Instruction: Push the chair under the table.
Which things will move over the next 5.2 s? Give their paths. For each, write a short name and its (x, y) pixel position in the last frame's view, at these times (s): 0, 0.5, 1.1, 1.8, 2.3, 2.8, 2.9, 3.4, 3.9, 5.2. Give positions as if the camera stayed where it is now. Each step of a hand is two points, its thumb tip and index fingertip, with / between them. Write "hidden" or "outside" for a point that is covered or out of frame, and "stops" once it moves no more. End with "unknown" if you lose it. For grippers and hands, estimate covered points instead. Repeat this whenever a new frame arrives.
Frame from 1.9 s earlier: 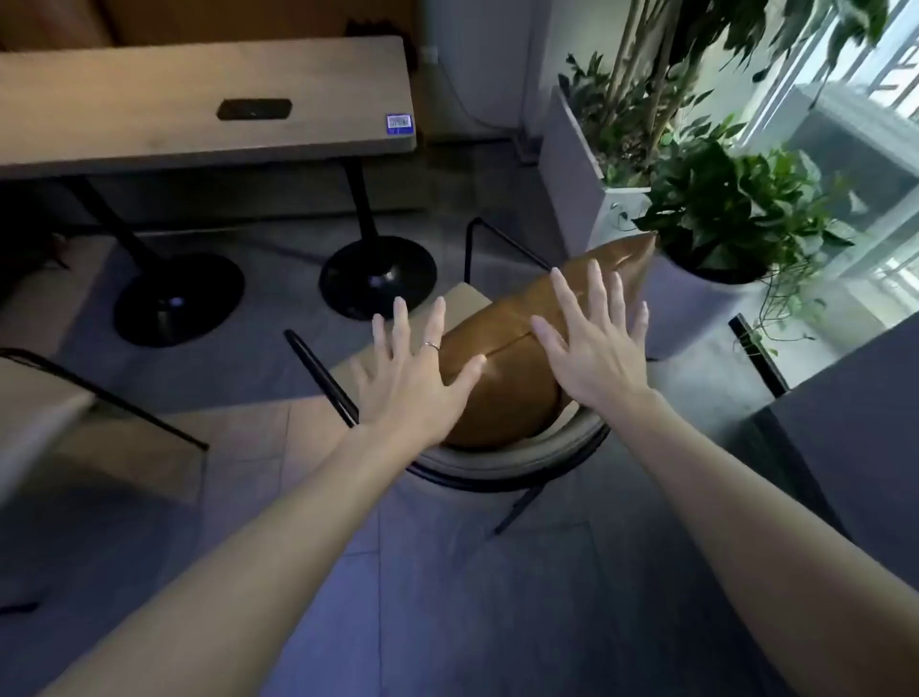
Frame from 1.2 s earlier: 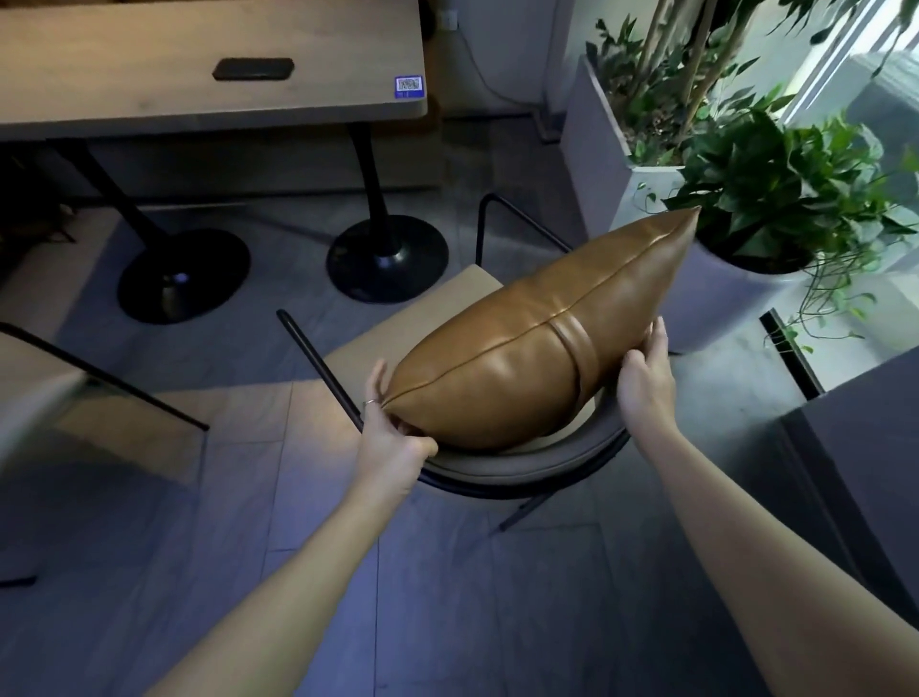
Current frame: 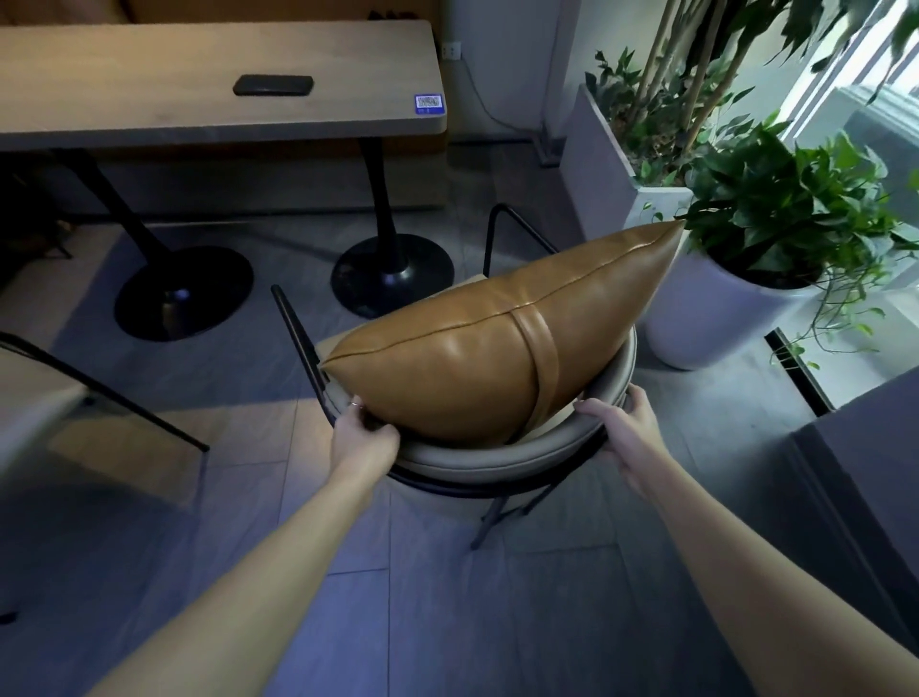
grey armchair with brown cushion: (474, 400) (380, 382) (314, 355) (319, 358) (307, 331) (311, 333) (313, 332) (314, 323) (310, 299) (309, 258)
left hand: (385, 432)/(382, 401) (290, 397)/(299, 377) (218, 345)/(221, 328) (224, 338)/(232, 320) (218, 307)/(227, 291) (276, 344)/(234, 303) (277, 345)/(237, 302) (275, 339)/(230, 281) (268, 309)/(228, 259) (266, 262)/(224, 220)
right hand: (575, 406)/(598, 387) (482, 380)/(520, 371) (394, 342)/(458, 346) (396, 349)/(458, 348) (378, 322)/(442, 329) (390, 327)/(432, 332) (391, 328)/(435, 332) (389, 319)/(427, 325) (377, 293)/(414, 303) (366, 254)/(414, 262)

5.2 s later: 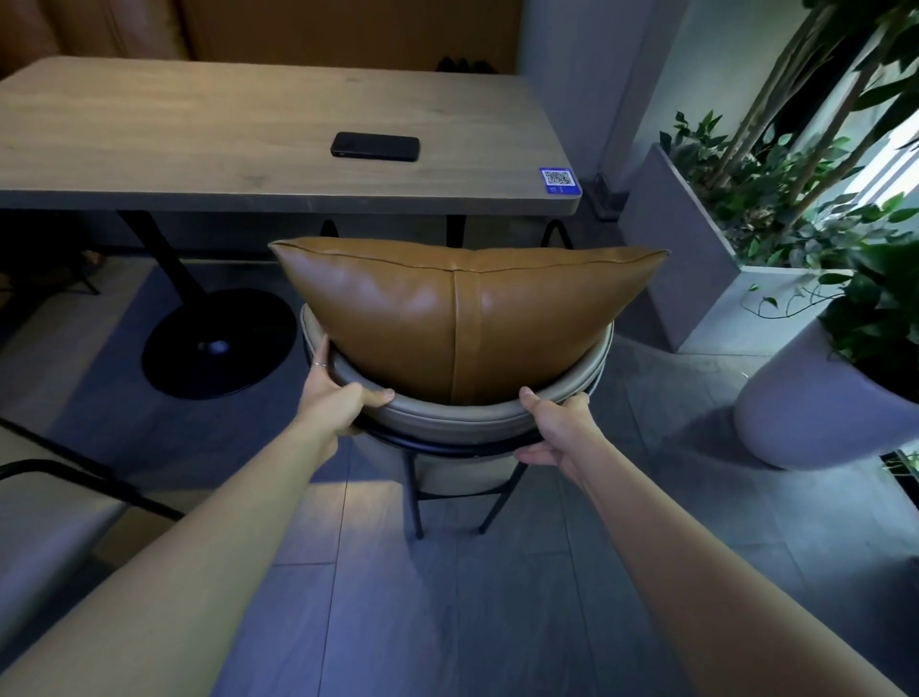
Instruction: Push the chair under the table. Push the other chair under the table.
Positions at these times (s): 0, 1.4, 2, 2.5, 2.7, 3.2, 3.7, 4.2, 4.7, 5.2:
grey armchair with brown cushion: (457, 395) (429, 387) (422, 386) (417, 387) (422, 385) (440, 385) (415, 373) stops
left hand: (396, 393)/(338, 328) (570, 323)/(538, 234) (565, 325)/(539, 238) (560, 324)/(534, 240) (565, 326)/(538, 240) (545, 310)/(523, 245) (407, 145)/(361, 85) unknown
right hand: (520, 385)/(565, 388) (559, 360)/(594, 353) (557, 364)/(596, 350) (552, 364)/(575, 347) (554, 363)/(579, 349) (577, 355)/(592, 368) (519, 133)/(543, 162) unknown

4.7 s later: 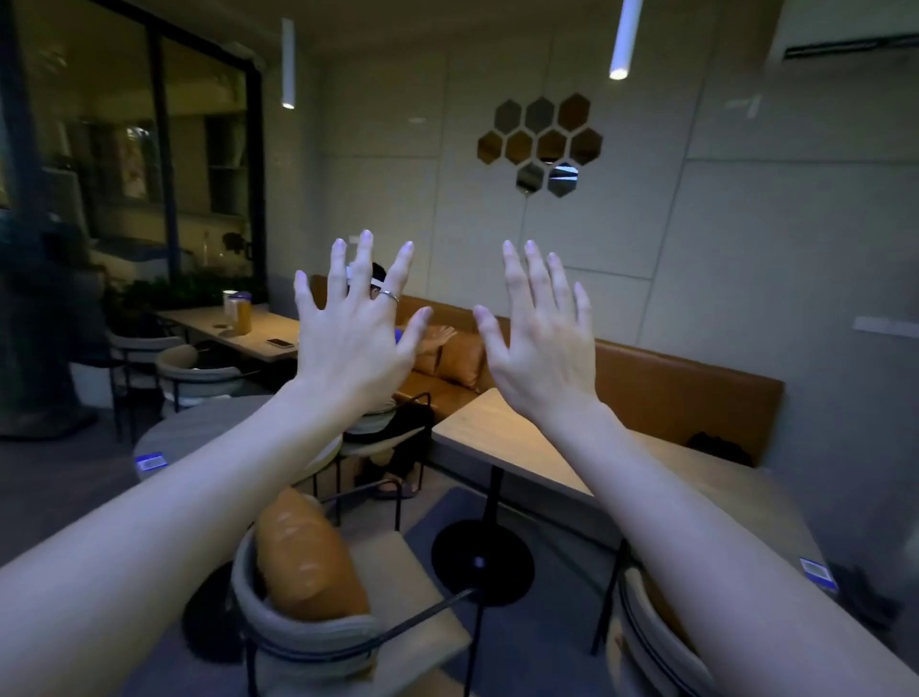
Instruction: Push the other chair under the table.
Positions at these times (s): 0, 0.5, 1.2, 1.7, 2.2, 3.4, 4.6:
grey armchair with brown cushion: (345, 604) (345, 604) (345, 604) (345, 604) (345, 604) (270, 561) (354, 535)
left hand: (426, 304)/(404, 239) (323, 334)/(303, 287) (312, 426)/(297, 407) (296, 487)/(294, 460) (279, 515)/(287, 499) (267, 519)/(269, 523) (335, 504)/(327, 508)
right hand: (483, 305)/(512, 247) (374, 338)/(397, 293) (336, 423)/(360, 405) (316, 496)/(354, 490) (295, 550)/(330, 557) (255, 578)/(296, 635) (356, 567)/(391, 592)

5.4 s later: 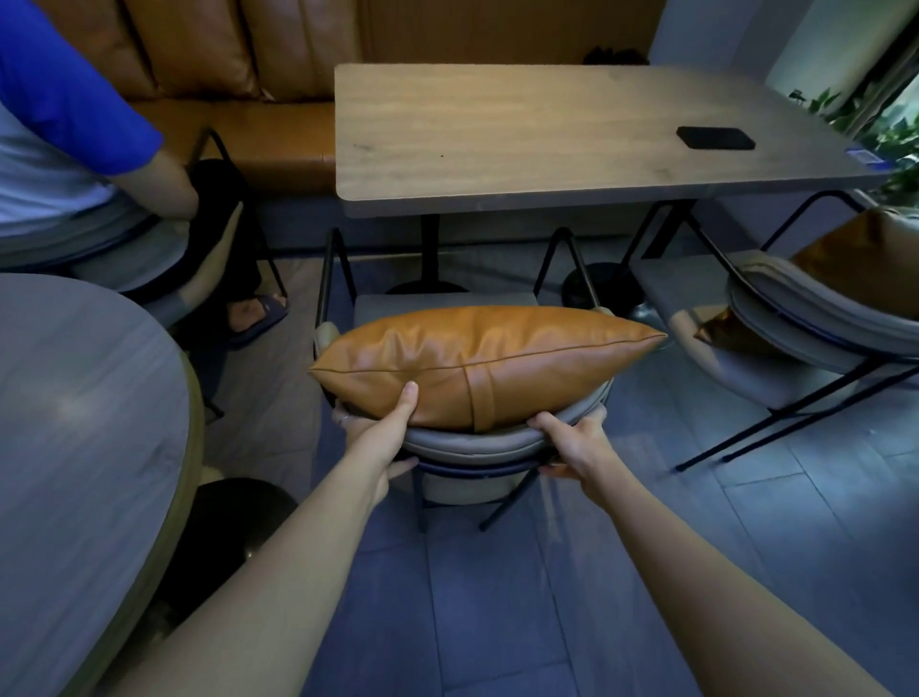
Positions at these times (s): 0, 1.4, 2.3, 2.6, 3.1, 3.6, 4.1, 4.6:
grey armchair with brown cushion: (462, 402) (483, 383) (497, 382) (498, 382) (503, 382) (506, 382) (507, 382) (514, 388)
left hand: (417, 378)/(356, 395) (419, 357)/(378, 366) (444, 356)/(395, 366) (443, 366)/(401, 374) (441, 362)/(379, 378) (439, 365)/(382, 382) (439, 365)/(370, 383) (447, 369)/(395, 388)
right hand: (531, 420)/(567, 414) (486, 451)/(462, 417) (478, 452)/(469, 408) (484, 461)/(473, 412) (457, 443)/(461, 398) (438, 427)/(455, 406) (438, 425)/(456, 406) (457, 437)/(460, 413)

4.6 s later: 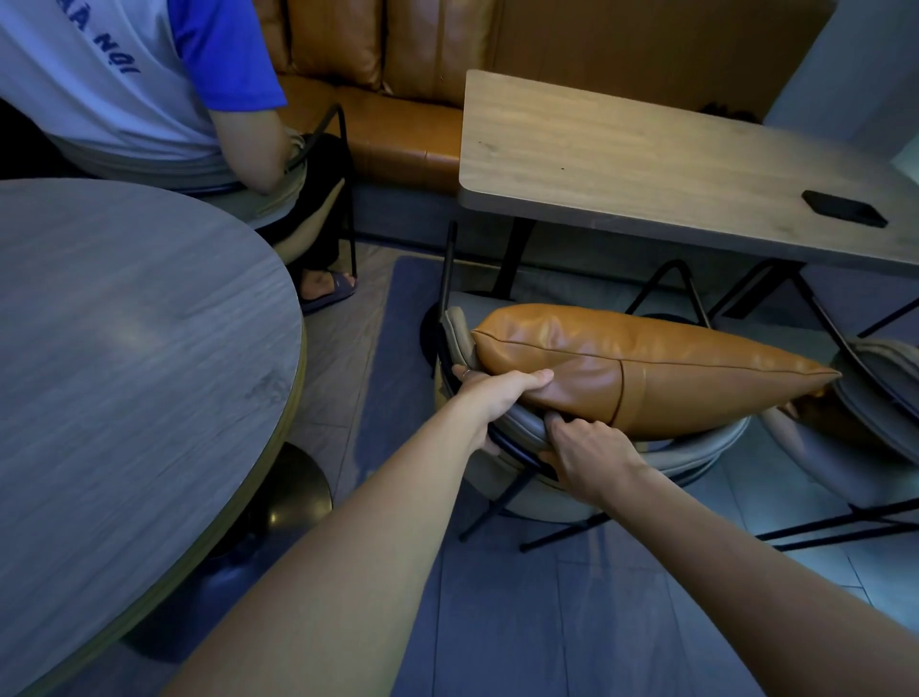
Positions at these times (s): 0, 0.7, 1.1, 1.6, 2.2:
grey armchair with brown cushion: (589, 412) (604, 411) (605, 410) (603, 413) (625, 419)
left hand: (559, 369)/(483, 379) (580, 371)/(494, 376) (570, 369)/(488, 366) (570, 367)/(475, 341) (556, 346)/(486, 296)
right hand: (543, 444)/(547, 420) (559, 446)/(568, 423) (555, 442)/(567, 428) (550, 447)/(556, 429) (640, 409)/(669, 421)

